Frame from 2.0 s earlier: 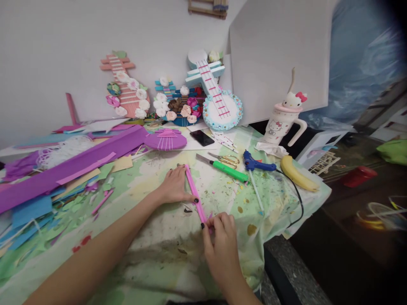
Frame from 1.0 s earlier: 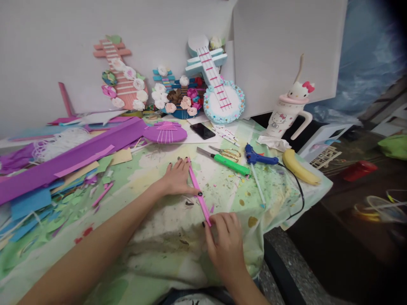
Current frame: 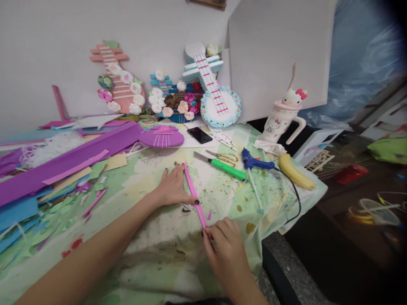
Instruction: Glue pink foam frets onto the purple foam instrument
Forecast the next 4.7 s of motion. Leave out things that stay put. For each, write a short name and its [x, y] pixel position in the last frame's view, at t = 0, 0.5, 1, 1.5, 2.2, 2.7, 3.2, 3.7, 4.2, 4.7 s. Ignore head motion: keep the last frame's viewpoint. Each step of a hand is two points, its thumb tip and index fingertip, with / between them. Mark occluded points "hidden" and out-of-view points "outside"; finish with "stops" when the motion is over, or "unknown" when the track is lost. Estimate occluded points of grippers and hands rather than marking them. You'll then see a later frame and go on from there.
blue hot glue gun: [254, 162] [254, 162] [251, 162] [264, 149] [202, 155] [200, 159] [198, 161] [199, 164] [202, 170] [201, 174]
right hand: [210, 231]/[206, 239] [252, 182]/[248, 179] [266, 168]/[263, 167] [268, 158]/[273, 155] [202, 167]/[202, 165] [197, 168]/[202, 171] [196, 170]/[198, 172] [197, 172]/[198, 173] [201, 180]/[204, 181] [203, 183]/[204, 182]

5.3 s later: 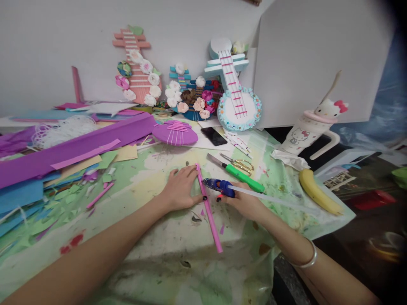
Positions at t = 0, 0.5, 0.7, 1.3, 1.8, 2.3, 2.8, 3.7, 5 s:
blue hot glue gun: [221, 187] [224, 193] [227, 198] [232, 213] [233, 221] [241, 244] [249, 271] [278, 177] [283, 184]
right hand: [219, 196]/[222, 198] [223, 204]/[228, 207] [226, 210]/[228, 213] [232, 229]/[235, 226] [234, 235]/[240, 234] [246, 263]/[253, 259] [258, 297]/[275, 297] [275, 198]/[271, 190] [221, 247]/[218, 252]

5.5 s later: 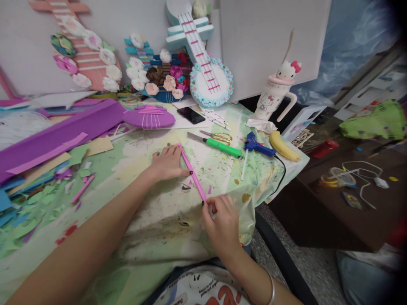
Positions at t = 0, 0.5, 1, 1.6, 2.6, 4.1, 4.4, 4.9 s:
long pink foam strip: [193, 175] [195, 176] [194, 173] [194, 172] [194, 172] [197, 175] [192, 178] [176, 173]
left hand: [191, 170]/[183, 150] [192, 170]/[185, 149] [190, 171]/[184, 148] [189, 167]/[184, 158] [188, 168]/[189, 153] [194, 179]/[189, 192] [203, 196]/[200, 204] [193, 206]/[190, 206]
right hand: [209, 203]/[206, 207] [211, 202]/[208, 209] [210, 203]/[203, 195] [211, 202]/[202, 193] [212, 203]/[203, 194] [209, 203]/[209, 202] [207, 212]/[202, 211] [205, 231]/[196, 220]

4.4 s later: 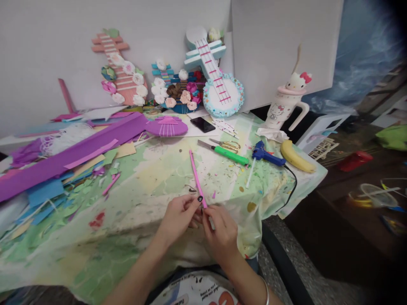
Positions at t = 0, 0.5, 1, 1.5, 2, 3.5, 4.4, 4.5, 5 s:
long pink foam strip: [197, 181] [183, 175] [200, 181] [205, 181] [208, 187] [217, 168] [191, 155] [190, 155] [187, 162]
left hand: [205, 199]/[203, 207] [195, 207]/[193, 207] [195, 225]/[193, 228] [198, 233]/[196, 239] [198, 238]/[197, 245] [159, 187]/[164, 184] [163, 159]/[166, 162] [164, 160]/[165, 163] [156, 161]/[157, 166]
right hand: [209, 214]/[203, 213] [204, 231]/[195, 218] [189, 212]/[188, 205] [196, 199]/[192, 196] [201, 192]/[196, 193] [198, 164]/[198, 166] [177, 158]/[178, 161] [177, 158]/[178, 161] [174, 161]/[172, 164]

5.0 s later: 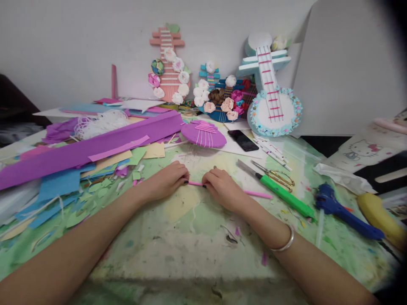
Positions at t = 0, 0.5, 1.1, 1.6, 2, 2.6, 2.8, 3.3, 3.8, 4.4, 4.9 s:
long pink foam strip: [226, 189] [226, 189] [228, 184] [225, 183] [223, 184] [231, 177] [228, 179] [218, 187] [209, 180] [204, 176] [189, 165]
left hand: [188, 177]/[187, 184] [185, 179]/[193, 182] [194, 178]/[196, 177] [198, 179]/[195, 154] [199, 181]/[198, 165] [168, 146]/[172, 147] [191, 162]/[192, 156] [202, 177]/[204, 177] [199, 170]/[199, 169] [188, 160]/[191, 161] [181, 154]/[181, 152]
right hand: [209, 182]/[204, 185] [212, 183]/[205, 186] [214, 180]/[210, 183] [217, 178]/[213, 181] [217, 180]/[212, 183] [223, 172]/[219, 174] [221, 174]/[214, 174] [213, 183]/[206, 183] [213, 185]/[209, 188] [216, 187]/[214, 190] [215, 187]/[213, 194]

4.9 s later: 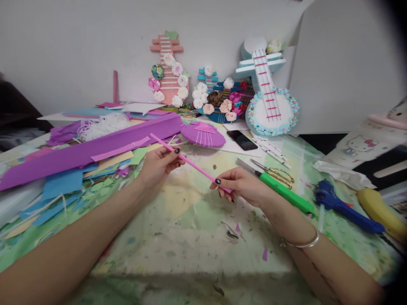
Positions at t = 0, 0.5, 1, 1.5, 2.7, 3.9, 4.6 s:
long pink foam strip: [189, 163] [183, 161] [189, 169] [194, 207] [197, 213] [188, 209] [193, 194]
left hand: [181, 151]/[181, 150] [200, 170]/[199, 171] [184, 153]/[187, 157] [206, 190]/[205, 197] [211, 196]/[210, 202] [214, 190]/[206, 195] [203, 170]/[201, 174]
right hand: [215, 183]/[213, 191] [207, 185]/[209, 193] [201, 199]/[204, 209] [217, 166]/[213, 166] [229, 158]/[225, 162] [243, 149]/[240, 151] [278, 177]/[279, 173]

